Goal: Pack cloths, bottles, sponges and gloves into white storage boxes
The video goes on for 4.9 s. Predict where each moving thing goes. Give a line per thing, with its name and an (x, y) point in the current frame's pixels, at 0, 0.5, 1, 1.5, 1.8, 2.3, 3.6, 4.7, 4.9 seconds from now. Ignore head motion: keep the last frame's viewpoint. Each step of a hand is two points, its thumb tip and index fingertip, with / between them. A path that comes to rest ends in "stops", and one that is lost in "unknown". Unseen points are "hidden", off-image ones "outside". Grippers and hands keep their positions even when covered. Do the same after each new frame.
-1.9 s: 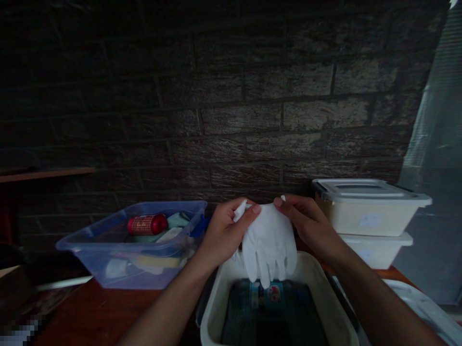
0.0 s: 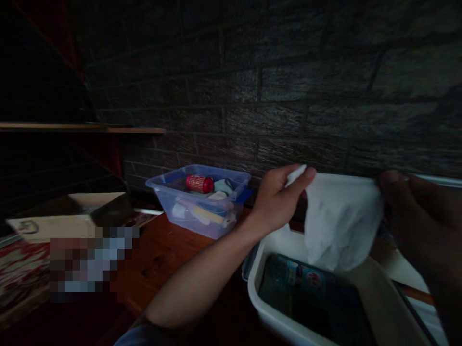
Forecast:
white fabric glove: (341, 219) (343, 213) (354, 223) (348, 207) (337, 216) (333, 213) (342, 206) (346, 212) (348, 207)
white fabric glove: (295, 176) (290, 178) (312, 197) (291, 178) (299, 186) (301, 188) (291, 178) (302, 189) (301, 188)
left hand: (317, 170)/(304, 193) (314, 168)/(301, 194) (348, 191)/(340, 201) (316, 166)/(304, 188) (321, 174)/(315, 192) (325, 176)/(317, 195) (318, 172)/(311, 189) (330, 183)/(322, 192) (329, 182)/(317, 193)

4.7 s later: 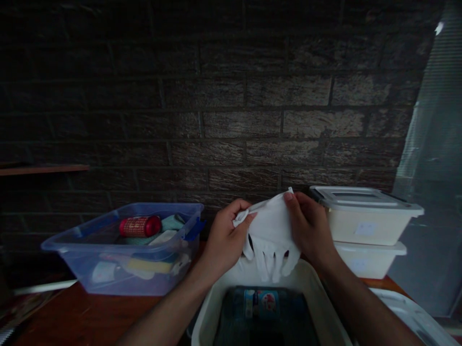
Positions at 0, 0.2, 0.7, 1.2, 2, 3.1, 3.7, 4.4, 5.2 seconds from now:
white fabric glove: (273, 233) (274, 228) (282, 223) (281, 229) (258, 219) (272, 223) (280, 213) (272, 222) (257, 213)
white fabric glove: (239, 220) (238, 219) (234, 251) (243, 274) (236, 257) (234, 261) (235, 251) (239, 258) (232, 250)
left hand: (258, 211)/(255, 218) (258, 210)/(252, 220) (252, 205)/(247, 225) (275, 222)/(273, 220) (254, 206)/(255, 201) (262, 216)/(258, 219) (254, 207)/(249, 220) (260, 209)/(260, 216) (242, 199)/(242, 200)
right hand: (287, 197)/(288, 215) (291, 193)/(290, 211) (298, 190)/(293, 203) (285, 195)/(282, 210) (269, 210)/(266, 226) (282, 201)/(279, 217) (295, 192)/(293, 207) (284, 199)/(283, 225) (282, 201)/(283, 229)

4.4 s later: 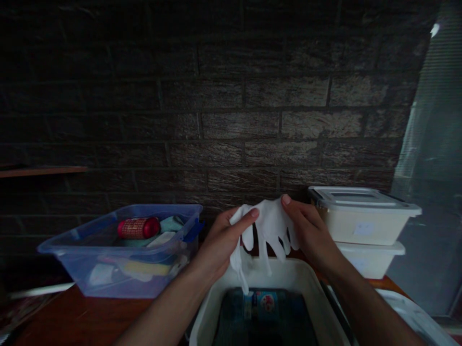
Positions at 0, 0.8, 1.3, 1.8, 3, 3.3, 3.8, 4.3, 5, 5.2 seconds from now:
white fabric glove: (270, 223) (256, 214) (255, 222) (276, 240) (234, 247) (238, 257) (234, 254) (228, 244) (233, 251) (233, 251)
white fabric glove: (237, 259) (230, 251) (237, 264) (219, 246) hidden hidden hidden (230, 274) hidden hidden
left hand: (259, 210)/(258, 217) (240, 200)/(241, 201) (248, 203)/(247, 205) (234, 198)/(238, 216) (238, 218)/(234, 225) (240, 215)/(238, 213) (254, 236)/(239, 222) (248, 213)/(236, 215) (249, 221)/(233, 216) (251, 233)/(230, 216)
right hand: (282, 199)/(281, 226) (280, 202)/(281, 229) (261, 235)/(255, 242) (288, 225)/(286, 228) (288, 223)/(292, 236) (274, 237)/(263, 233) (267, 237)/(259, 232) (278, 232)/(273, 250) (273, 259)/(265, 264) (281, 236)/(286, 248)

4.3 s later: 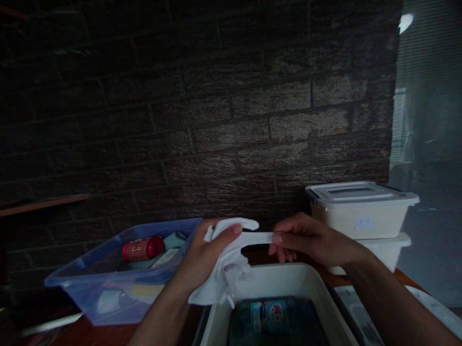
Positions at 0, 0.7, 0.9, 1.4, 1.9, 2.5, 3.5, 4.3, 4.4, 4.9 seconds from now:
white fabric glove: (225, 258) (231, 264) (231, 264) (227, 260) (234, 258) (224, 252) (230, 249) (239, 253) (241, 255) (247, 238)
white fabric glove: (230, 288) hidden hidden hidden hidden (221, 287) (221, 294) (219, 307) (222, 306) (226, 285)
left hand: (242, 224)/(233, 226) (244, 232)/(230, 228) (247, 243)/(227, 228) (240, 238)/(223, 226) (255, 230)/(247, 237) (238, 222)/(230, 225) (247, 243)/(237, 216) (252, 235)/(247, 226) (250, 228)/(247, 223) (245, 220)/(244, 233)
right hand: (273, 240)/(271, 259) (268, 269)/(264, 274) (276, 244)/(284, 255) (285, 238)/(296, 250) (274, 251)/(279, 264) (284, 230)/(290, 249) (276, 235)/(285, 249) (280, 228)/(287, 237) (275, 232)/(279, 225) (258, 246)/(256, 250)

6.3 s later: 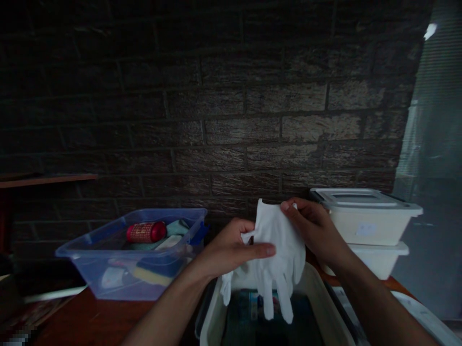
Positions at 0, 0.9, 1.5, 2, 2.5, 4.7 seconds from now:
white fabric glove: (278, 248) (286, 236) (275, 257) (265, 237) (276, 273) (266, 316)
white fabric glove: (227, 281) (236, 286) (239, 265) (213, 261) (198, 306) (265, 281)
left hand: (278, 246)/(279, 241) (283, 285)/(282, 249) (269, 225)/(261, 235) (246, 216)/(237, 219) (252, 251)/(242, 255) (262, 275)/(260, 281)
right hand: (282, 206)/(284, 222) (301, 192)/(299, 206) (274, 225)/(269, 230) (280, 248)/(270, 241) (293, 274)/(278, 271) (290, 286)/(291, 282)

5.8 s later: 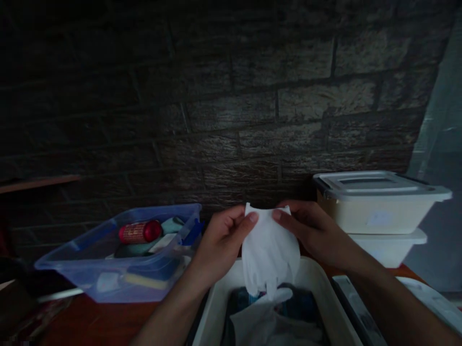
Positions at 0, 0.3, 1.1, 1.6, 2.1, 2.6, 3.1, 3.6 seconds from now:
white fabric glove: (269, 248) (268, 255) (260, 251) (274, 248) (269, 244) (261, 242) (261, 229) (265, 229)
left hand: (259, 217)/(265, 222) (246, 209)/(249, 228) (229, 207)/(234, 231) (257, 215)/(266, 226) (250, 211)/(252, 231) (252, 210)/(257, 210) (245, 209)/(246, 219) (243, 209)/(238, 224)
right hand: (275, 217)/(277, 230) (284, 204)/(286, 229) (285, 205)/(292, 228) (270, 214)/(269, 229) (288, 197)/(283, 221) (262, 237)/(259, 231) (272, 208)/(269, 232) (270, 214)/(269, 232)

